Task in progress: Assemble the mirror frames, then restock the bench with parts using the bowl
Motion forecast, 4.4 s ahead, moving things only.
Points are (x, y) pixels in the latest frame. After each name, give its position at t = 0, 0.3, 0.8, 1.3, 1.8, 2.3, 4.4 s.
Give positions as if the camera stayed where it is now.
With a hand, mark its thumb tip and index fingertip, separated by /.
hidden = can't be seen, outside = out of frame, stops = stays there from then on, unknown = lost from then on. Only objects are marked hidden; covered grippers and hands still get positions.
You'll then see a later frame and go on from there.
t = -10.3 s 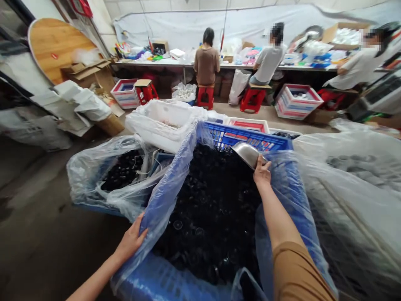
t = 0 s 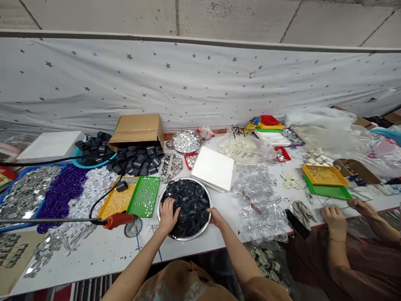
round steel bowl: (185, 209) (185, 208) (195, 186) stops
white foam box of mirror pieces: (212, 172) (212, 172) (212, 172) (215, 174) (210, 159) (184, 140) (137, 126)
white foam lid: (214, 167) (214, 167) (214, 167) (214, 170) (209, 155) (182, 134) (98, 129)
left hand: (177, 207)/(176, 201) (180, 214)/(184, 210) (188, 173)/(187, 171) (201, 165)/(195, 164) (191, 154)/(188, 154) (164, 137)/(163, 140) (102, 134)/(99, 136)
right hand: (205, 206)/(203, 210) (209, 211)/(207, 211) (232, 188)/(230, 190) (226, 180)/(226, 184) (220, 167)/(220, 166) (198, 142)/(199, 141) (123, 137)/(125, 137)

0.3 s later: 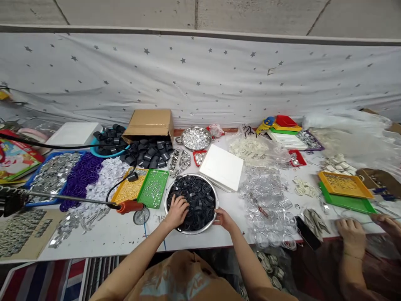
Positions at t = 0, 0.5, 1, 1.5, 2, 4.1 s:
round steel bowl: (191, 203) (201, 183) stops
white foam box of mirror pieces: (221, 171) (221, 171) (223, 173) (219, 157) (194, 136) (149, 120)
white foam lid: (222, 166) (222, 166) (222, 168) (218, 153) (193, 131) (113, 122)
left hand: (186, 208)/(190, 205) (196, 170)/(196, 168) (209, 163)/(203, 162) (200, 151)/(197, 150) (175, 133)/(173, 135) (117, 126)/(114, 129)
right hand: (214, 209)/(212, 208) (240, 189)/(237, 190) (234, 180)/(233, 184) (228, 166)/(229, 165) (208, 139)/(209, 139) (136, 130)/(137, 130)

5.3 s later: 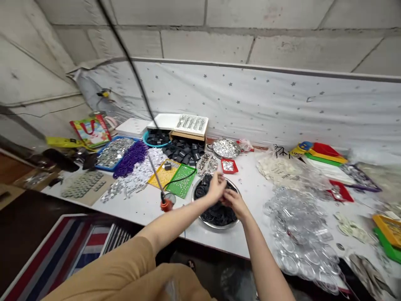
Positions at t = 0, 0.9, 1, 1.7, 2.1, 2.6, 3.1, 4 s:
white foam lid: (165, 121) (165, 121) (165, 121) (164, 119) (165, 120) (165, 120) (166, 113) (148, 98)
left hand: (223, 181)/(223, 176) (128, 146)/(131, 148) (139, 140)/(140, 140) (166, 122)/(167, 125) (172, 124)/(172, 125) (172, 122)/(172, 124) (175, 125)/(174, 126) (148, 116)/(149, 115)
right hand: (223, 193)/(221, 192) (169, 148)/(175, 146) (173, 144)/(177, 144) (182, 128)/(182, 130) (184, 125)/(185, 128) (184, 126)/(185, 128) (185, 126)/(184, 128) (191, 130)/(190, 132)

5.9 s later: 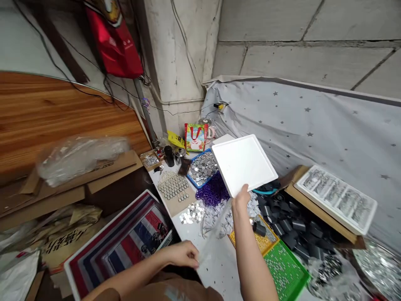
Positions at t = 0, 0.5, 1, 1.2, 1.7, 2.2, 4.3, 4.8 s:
white foam lid: (244, 165) (169, 173) (132, 200) (121, 206) (123, 211) (173, 157) (195, 170) (192, 180)
strip of clear packing tape: (213, 232) (71, 254) (95, 273) (86, 260) (66, 234) (95, 236) hidden (89, 297)
left hand: (201, 274)/(196, 271) (88, 223)/(92, 233) (96, 240)/(97, 233) (86, 233)/(85, 232) (65, 246)/(55, 246) outside unknown
right hand: (242, 182)/(236, 180) (171, 195)/(178, 186) (176, 193)/(191, 179) (148, 199)/(149, 174) (137, 198)/(142, 194) (173, 169)/(178, 164) (199, 183)/(202, 184) (200, 195)/(202, 194)

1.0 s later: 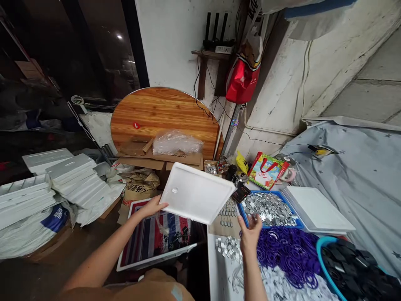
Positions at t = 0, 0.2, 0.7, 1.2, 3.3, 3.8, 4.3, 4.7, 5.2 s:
white foam lid: (197, 193) (194, 193) (190, 198) (244, 179) (260, 205) (252, 213) (201, 194) (115, 190) (52, 163)
strip of clear packing tape: (160, 226) (159, 213) (157, 187) (164, 200) hidden (147, 238) (91, 279) hidden hidden
left hand: (170, 204)/(170, 199) (166, 194)/(165, 194) (154, 194)/(150, 190) (121, 203)/(117, 209) unknown
right hand: (239, 214)/(255, 212) (216, 202)/(226, 183) (203, 194)/(206, 194) (237, 189)/(242, 187) (263, 222)/(263, 225) (258, 236)/(257, 236) (204, 210)/(205, 209) (119, 197)/(126, 197) (56, 171)/(63, 172)

